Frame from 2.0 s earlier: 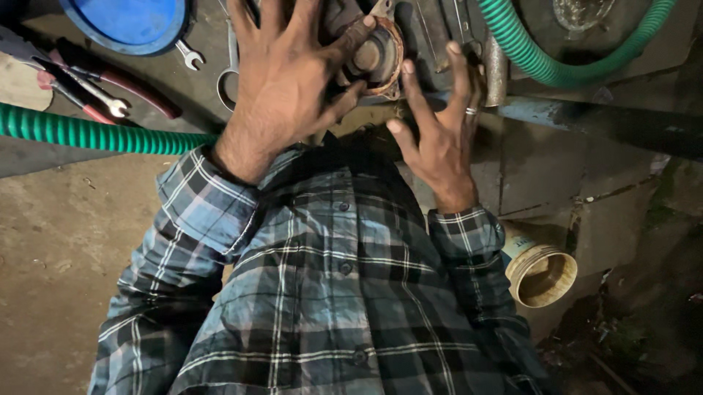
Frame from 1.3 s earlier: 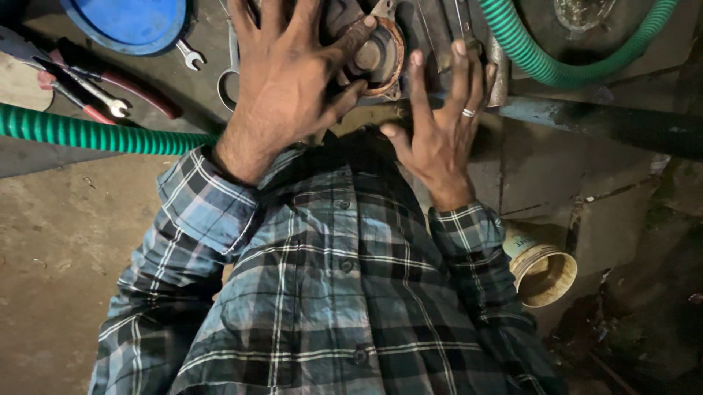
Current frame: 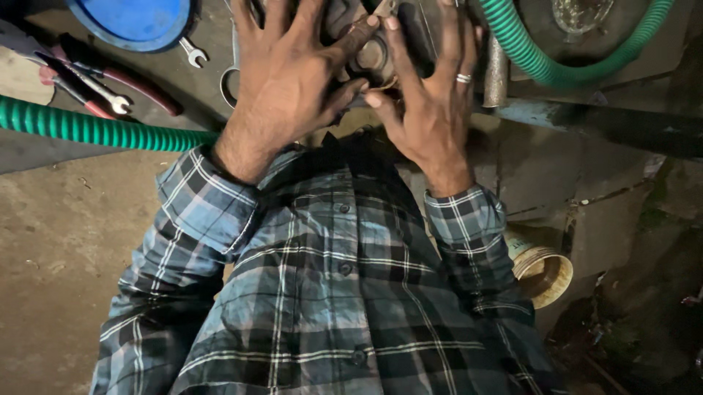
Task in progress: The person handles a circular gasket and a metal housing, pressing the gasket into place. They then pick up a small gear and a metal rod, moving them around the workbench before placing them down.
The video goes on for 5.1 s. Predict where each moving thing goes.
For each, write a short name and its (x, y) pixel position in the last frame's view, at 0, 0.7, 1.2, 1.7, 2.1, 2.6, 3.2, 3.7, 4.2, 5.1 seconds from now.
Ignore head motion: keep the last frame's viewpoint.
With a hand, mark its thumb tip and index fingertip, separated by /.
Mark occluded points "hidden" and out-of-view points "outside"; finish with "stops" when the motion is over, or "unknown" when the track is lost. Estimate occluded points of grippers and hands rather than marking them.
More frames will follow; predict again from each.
left hand: (360, 81)/(367, 23) (354, 84)/(363, 24) (353, 82)/(361, 20) (356, 81)/(362, 18) (358, 81)/(360, 17) (319, 70)/(343, 12) (320, 69)/outside (328, 61)/outside (329, 64)/outside (326, 53)/outside
right hand: (365, 95)/(390, 25) (375, 109)/(401, 48) (372, 115)/(402, 52) (365, 139)/(393, 78) (359, 153)/(378, 96) (367, 145)/(385, 89) (345, 99)/(370, 27) (341, 100)/(357, 27) (335, 109)/(344, 41) (366, 93)/(397, 26)

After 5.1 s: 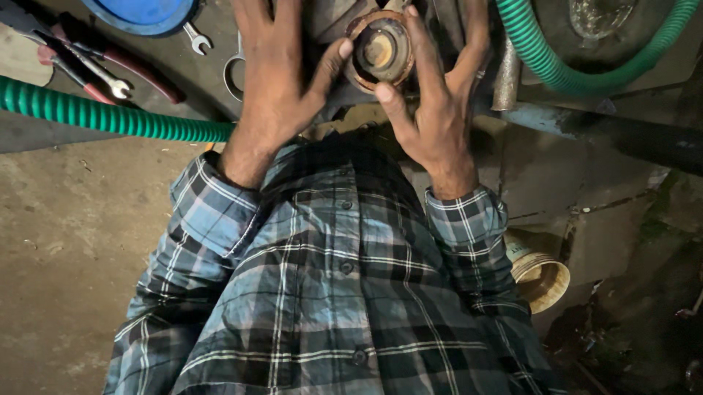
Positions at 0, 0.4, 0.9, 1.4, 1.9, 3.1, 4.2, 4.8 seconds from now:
round rusty metal pump housing cover: (380, 50) (384, 50) (390, 47) (391, 44) stops
left hand: (342, 49)/outside (337, 46)/(359, 7) (335, 45)/(361, 9) (342, 41)/(356, 20) (339, 45)/(340, 38) (354, 52)/(365, 24) (353, 57)/(360, 23) (355, 43)/(362, 17)
right hand: (380, 90)/(414, 23) (392, 90)/(429, 31) (360, 85)/(392, 26) (350, 107)/(372, 47) (349, 118)/(372, 50) (389, 83)/(423, 24) (378, 78)/(412, 7) (354, 115)/(374, 57)

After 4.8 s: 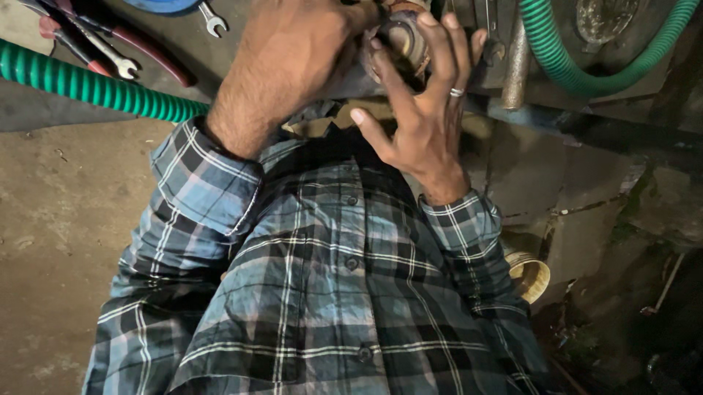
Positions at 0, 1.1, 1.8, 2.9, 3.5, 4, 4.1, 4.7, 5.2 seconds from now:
round rusty metal pump housing cover: (400, 42) (394, 44) (392, 46) (379, 48) (384, 49) (391, 48) (390, 48) (381, 48) (379, 49)
left hand: (359, 38)/(367, 12) (361, 54)/(369, 19) (364, 59)/(369, 13) (344, 59)/(355, 16) (350, 57)/(359, 11) (350, 52)/(362, 14) (352, 50)/(362, 12) (343, 49)/(357, 14) (345, 50)/(357, 9)
right hand: (353, 110)/(375, 54) (366, 132)/(385, 77) (367, 135)/(385, 88) (381, 121)/(408, 63) (403, 126)/(397, 84) (344, 137)/(367, 70) (345, 130)/(364, 70) (349, 125)/(360, 73) (387, 121)/(413, 71)

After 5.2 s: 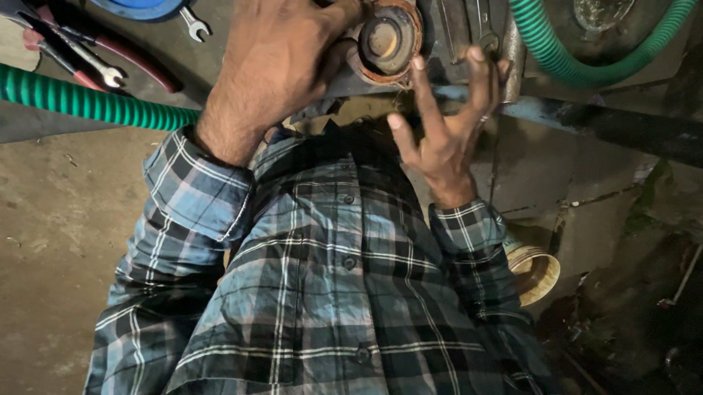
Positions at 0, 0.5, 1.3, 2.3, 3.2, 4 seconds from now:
round rusty metal pump housing cover: (384, 39) (385, 41) (384, 38) outside stops
left hand: (346, 47)/(356, 6) (346, 47)/(356, 9) (336, 50)/(342, 19) (267, 120)/(260, 75) outside outside
right hand: (393, 114)/(416, 63) (395, 118)/(402, 73) (402, 98)/(432, 43) (430, 103)/(448, 50) outside outside

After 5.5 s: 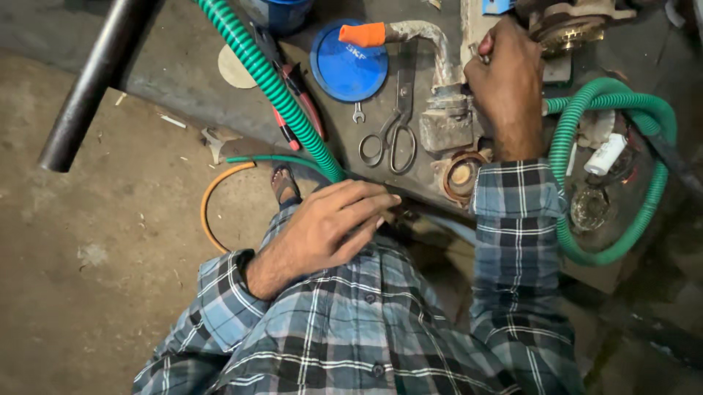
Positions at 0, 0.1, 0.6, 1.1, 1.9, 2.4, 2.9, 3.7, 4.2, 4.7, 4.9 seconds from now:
bunch of small metal bolts: (478, 53) (479, 53) (429, 108) (379, 163) (368, 165) (350, 173) hidden hidden hidden hidden hidden
left hand: (375, 225)/(392, 198) (383, 230)/(401, 203) (413, 199)/(421, 171) (378, 124)/(417, 125) (391, 135)/(417, 134) (303, 146)/(325, 142) (228, 128)/(254, 127) (178, 139)/(204, 140) (177, 149)/(203, 147) (238, 151)/(267, 156) (266, 165)/(296, 162)
right hand: (482, 58)/(492, 49) (482, 63)/(494, 55) (470, 94)/(484, 88) (420, 166)/(415, 146) (462, 168)/(477, 128) (345, 40)/outside outside outside (252, 29)/outside (352, 135)/(388, 52) (441, 127)/(500, 62)

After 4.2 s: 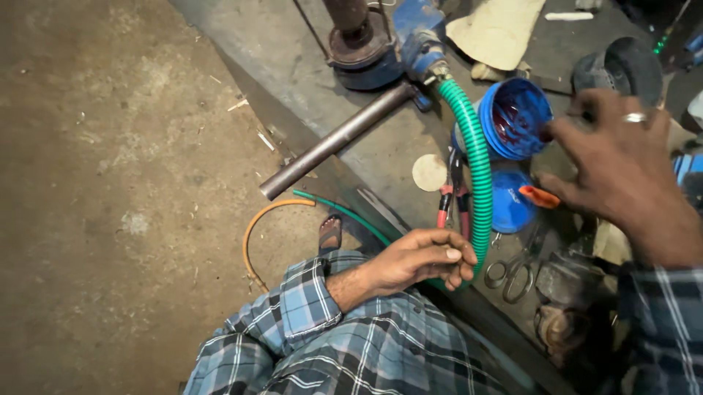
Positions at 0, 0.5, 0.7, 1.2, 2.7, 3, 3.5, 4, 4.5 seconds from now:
bunch of small metal bolts: hidden hidden hidden (532, 330) (529, 321) (518, 319) (527, 315) (550, 335) (539, 309)
left hand: (455, 253)/(472, 259) (509, 278)/(520, 287) (527, 298)/(539, 300) (532, 319)/(542, 317) (531, 310)/(539, 310) (521, 308)/(528, 307) (533, 304)/(539, 305) (556, 328)/(558, 325) (547, 300)/(548, 298)
right hand: (544, 187)/(555, 132) (624, 314)/(688, 270) outside outside outside outside (692, 278)/outside (673, 281)/outside (672, 291)/(691, 264)

